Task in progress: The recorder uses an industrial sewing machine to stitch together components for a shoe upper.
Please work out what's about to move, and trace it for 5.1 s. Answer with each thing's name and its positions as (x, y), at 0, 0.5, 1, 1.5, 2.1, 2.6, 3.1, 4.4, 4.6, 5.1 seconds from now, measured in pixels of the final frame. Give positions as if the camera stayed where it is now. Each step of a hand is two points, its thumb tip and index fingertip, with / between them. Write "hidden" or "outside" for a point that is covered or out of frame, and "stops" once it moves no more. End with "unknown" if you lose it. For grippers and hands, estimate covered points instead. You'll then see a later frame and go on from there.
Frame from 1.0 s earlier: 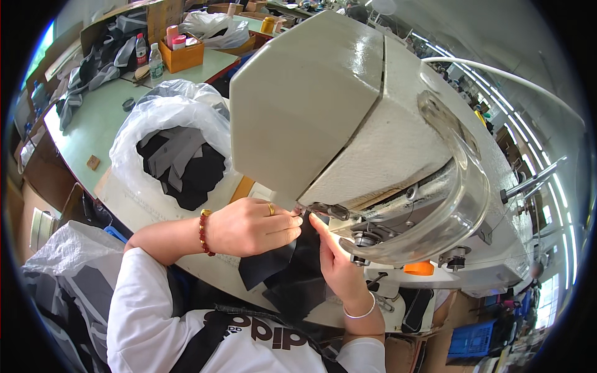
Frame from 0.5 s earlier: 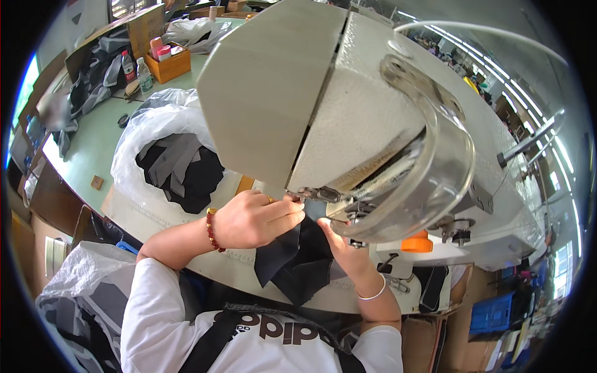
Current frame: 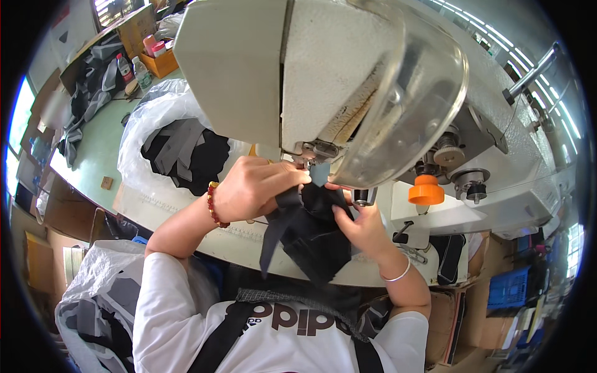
black fabric shoe upper: (311, 233) (323, 236) (311, 247) (309, 248) (308, 248) (307, 244) (308, 236) (306, 238) (304, 232) (328, 220)
left hand: (284, 189)/(301, 177) (286, 221)/(296, 211) (287, 229)/(295, 225) (289, 226)/(297, 221) (288, 220)/(293, 217) (293, 209)/(300, 205) (292, 217)/(300, 205) (288, 209)/(295, 197) (288, 204)/(295, 191) (295, 188)/(291, 172)
right hand: (336, 209)/(330, 189) (339, 207)/(340, 190) (340, 208)/(332, 209) (339, 208)/(332, 208) (342, 200)/(332, 199) (356, 195)/(350, 189) (363, 198)/(353, 189) (359, 193)/(353, 184) (354, 193)/(350, 186) (350, 183)/(352, 177)

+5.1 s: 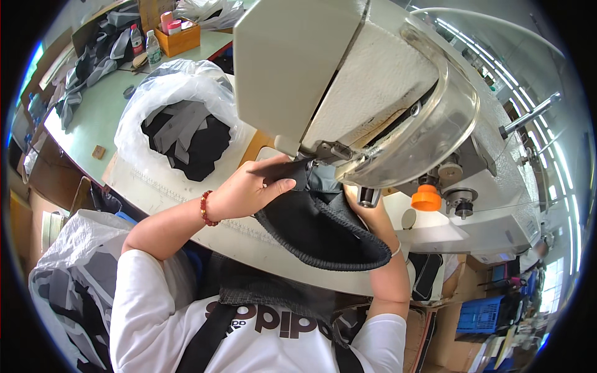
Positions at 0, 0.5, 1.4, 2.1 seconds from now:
black fabric shoe upper: (317, 222) (330, 221) (314, 210) (304, 211)
left hand: (293, 186)/(290, 171) (301, 191)/(295, 186) (298, 183)/(294, 175) (280, 201)/(291, 184)
right hand: (343, 190)/(345, 185) (309, 319)/(302, 304) (320, 214)/(328, 214) (314, 223)/(320, 221)

